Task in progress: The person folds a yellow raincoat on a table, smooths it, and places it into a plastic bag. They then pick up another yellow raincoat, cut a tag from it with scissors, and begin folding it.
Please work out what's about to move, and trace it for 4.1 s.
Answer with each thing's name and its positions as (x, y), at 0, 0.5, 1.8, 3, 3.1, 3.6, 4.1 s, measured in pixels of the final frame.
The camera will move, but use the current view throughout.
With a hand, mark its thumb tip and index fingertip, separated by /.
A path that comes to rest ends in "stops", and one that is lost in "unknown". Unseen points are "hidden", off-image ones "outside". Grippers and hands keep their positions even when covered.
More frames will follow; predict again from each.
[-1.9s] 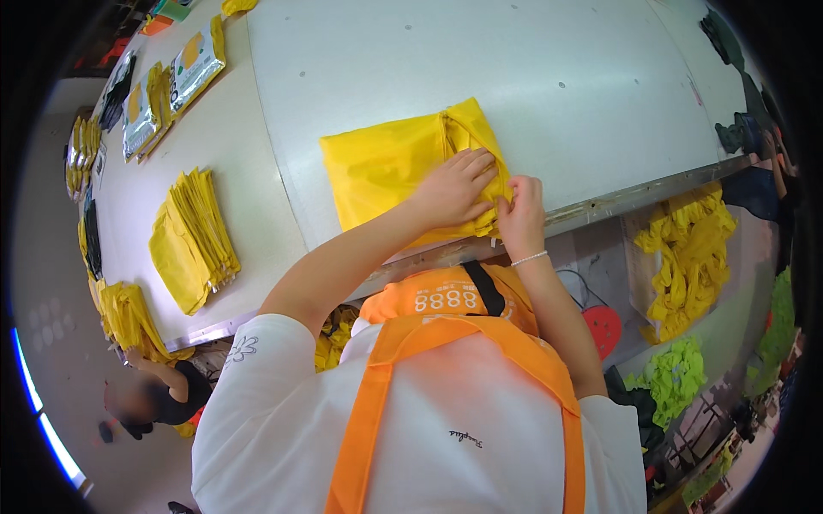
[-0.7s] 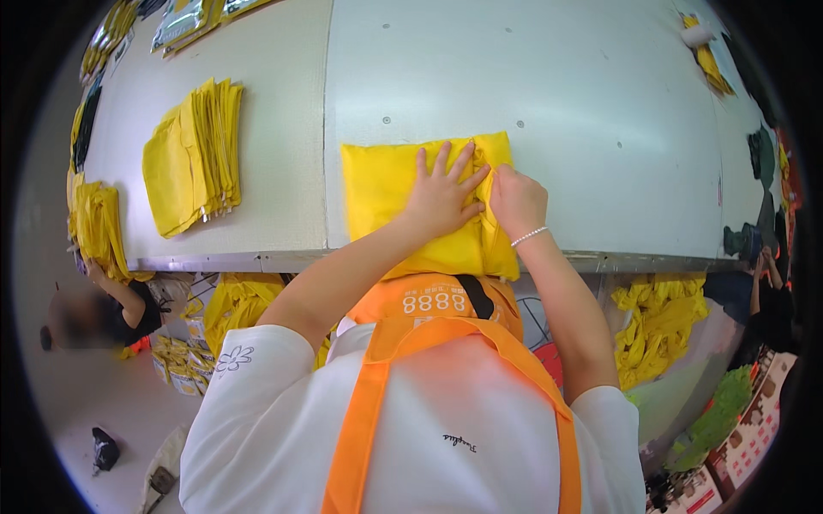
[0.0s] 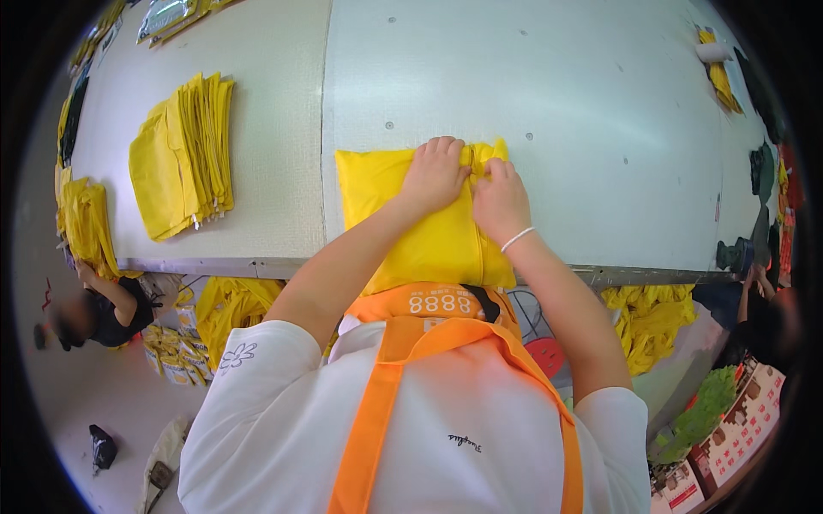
yellow packaged raincoat pouch with printed label: (424, 216) (428, 214) (459, 189) outside outside outside outside
left hand: (465, 167)/(462, 142) (465, 144)/(462, 144) (471, 167)/(459, 122) (300, 139)/(277, 120) (303, 141)/(281, 122) (301, 155)/(281, 133) (289, 134)/(267, 113)
right hand: (479, 181)/(481, 181) (478, 146)/(477, 148) (534, 177)/(552, 164) outside outside outside (486, 257)/(484, 248)

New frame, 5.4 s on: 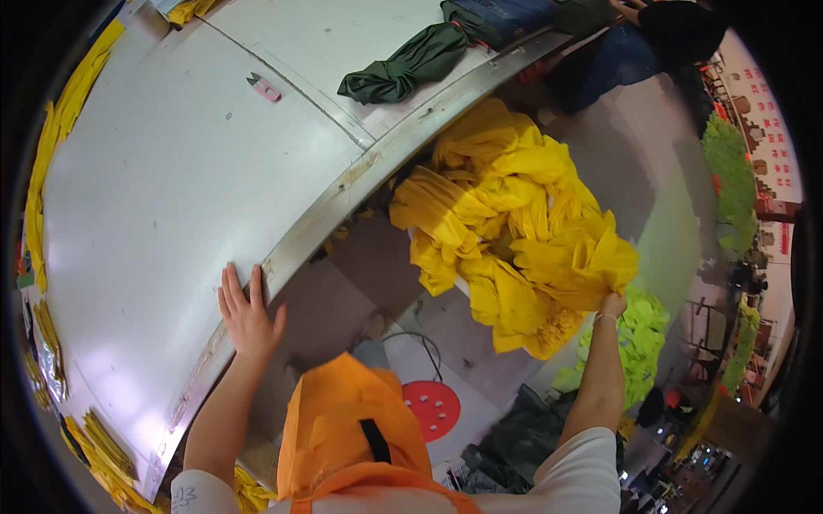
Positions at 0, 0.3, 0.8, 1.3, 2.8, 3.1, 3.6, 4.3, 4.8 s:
loose yellow hooded raincoat: (576, 263) (641, 277) (135, 426) (144, 439) hidden hidden (139, 303) (150, 300) (140, 315)
small pink thread scissors: (264, 87) (264, 87) hidden hidden hidden hidden hidden (257, 89) (52, 223)
left hand: (279, 304)/(255, 267) (280, 302)/(255, 262) (243, 474)/(154, 274) (129, 506)/(70, 410) unknown
right hand: (616, 285)/(616, 279) (713, 305)/(716, 293) unknown

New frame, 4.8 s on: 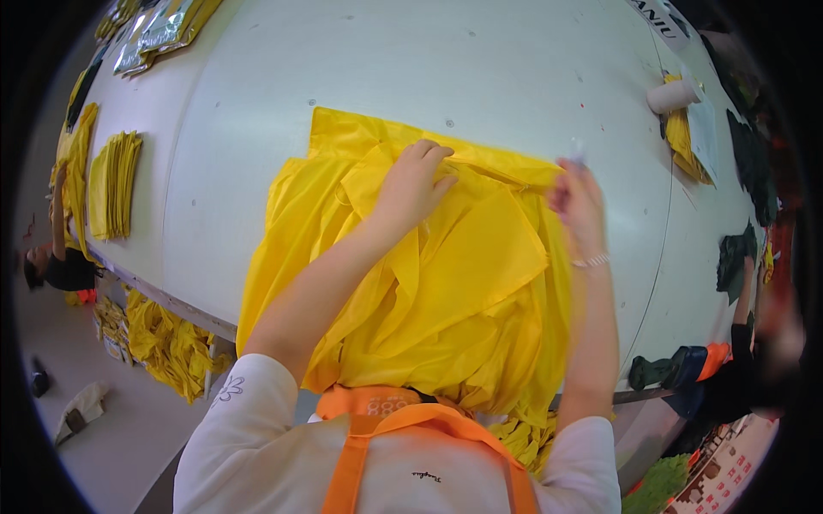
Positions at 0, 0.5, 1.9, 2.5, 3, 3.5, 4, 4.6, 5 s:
loose yellow hooded raincoat: (411, 263) (414, 255) (415, 256) (412, 254) (412, 254) (420, 264) (399, 278) (397, 275) (408, 279)
small pink thread scissors: (577, 161) (472, 171) (459, 160) (472, 153) (474, 207) (610, 279) (614, 291) stops
left hand: (453, 181)/(451, 158) (441, 161)/(439, 158) (444, 156)/(442, 153) (423, 235)/(417, 231) (358, 269)/(357, 267) (397, 293)/(385, 294) (351, 272)/(370, 268) (310, 224)/(302, 205) (325, 180)/(321, 164)
right hand: (570, 162)/(555, 161) (471, 181)/(480, 171) (461, 172)/(471, 168) (471, 160)/(480, 157) (472, 215)/(481, 205) (596, 269)/(604, 270) (485, 271)/(477, 283) (502, 303)/(502, 284) (533, 282)/(532, 277)

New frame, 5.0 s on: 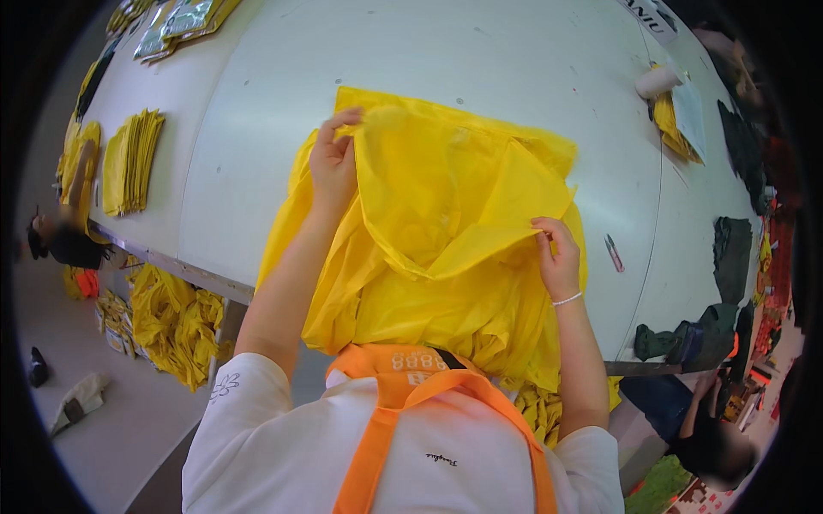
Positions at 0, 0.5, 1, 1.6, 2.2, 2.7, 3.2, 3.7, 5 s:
left hand: (360, 132)/(358, 118) (419, 213)/(416, 198) (441, 214)/(444, 199) (413, 304)/(426, 295) (347, 144)/(344, 141) (333, 143)/(321, 146) (365, 166)/(359, 162) (442, 217)/(464, 193) (445, 194)/(444, 179)
right hand: (540, 233)/(538, 227) (552, 214)/(557, 225) (550, 207)/(556, 218) (560, 207)/(564, 202) (428, 262)/(438, 236) (438, 268)/(444, 246) (542, 222)/(541, 220) (450, 233)/(448, 216) (451, 197)/(458, 195)

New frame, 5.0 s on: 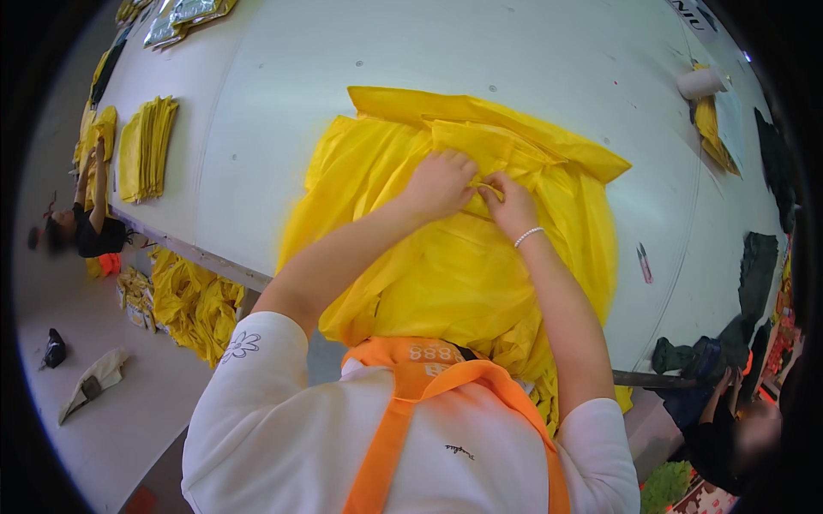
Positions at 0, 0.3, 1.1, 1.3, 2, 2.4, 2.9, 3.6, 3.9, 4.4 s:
loose yellow hooded raincoat: (457, 231) (456, 229) (456, 226) (457, 226) (462, 217) (452, 216) (468, 221) (476, 215) (481, 219) (469, 228)
left hand: (473, 188)/(473, 173) (468, 202)/(465, 187) (485, 157)/(484, 144) (478, 135)/(474, 126) (451, 102)/(466, 95) (519, 155)/(528, 120) (560, 142)/(543, 129) (555, 129)/(547, 131) (471, 105)/(466, 103) (367, 127)/(358, 135)
right hand: (480, 191)/(487, 188) (487, 184)/(492, 176) (496, 155)/(495, 147) (495, 160)/(493, 144) (509, 121)/(506, 114) (531, 123)/(534, 106) (569, 141)/(570, 135) (568, 137)/(569, 134) (597, 148)/(599, 148) (637, 276)/(646, 265)

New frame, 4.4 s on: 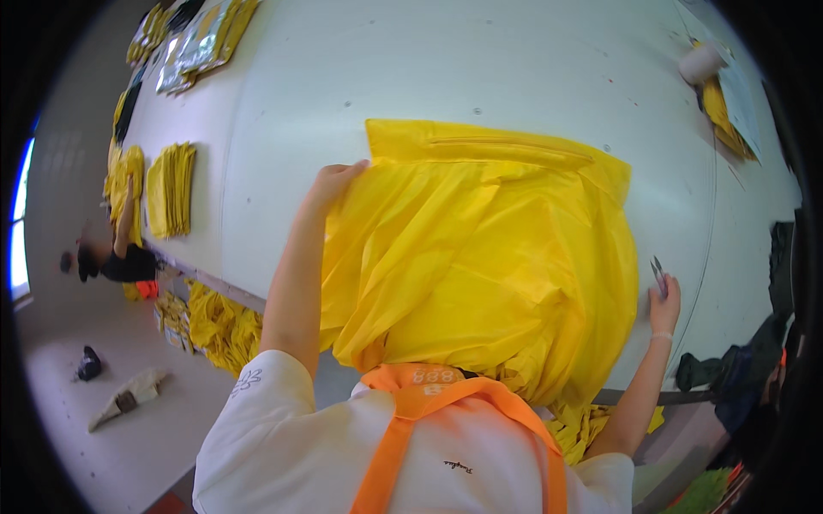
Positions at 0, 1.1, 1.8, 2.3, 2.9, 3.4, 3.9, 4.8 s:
loose yellow hooded raincoat: (473, 254) (418, 296) (400, 312) (401, 317) (395, 317) (443, 270) (496, 260) (546, 273)
small pink thread scissors: (660, 278) (360, 184) (325, 219) (312, 229) (312, 231) (604, 104) (634, 189) (667, 206)
left hand: (363, 164)/(358, 171) (381, 208)/(375, 198) (381, 216)/(375, 204) (388, 219)/(378, 204) (400, 212)/(390, 208) (357, 186)/(347, 167) (590, 173)/(593, 126) (618, 199)/(617, 194)
right hand: (657, 289)/(666, 276) (392, 177)/(409, 165) (390, 196)/(396, 191) (391, 194)/(396, 191) (406, 186)/(399, 188) (597, 119)/(614, 123) (603, 193)/(605, 190) (633, 199)/(627, 213)

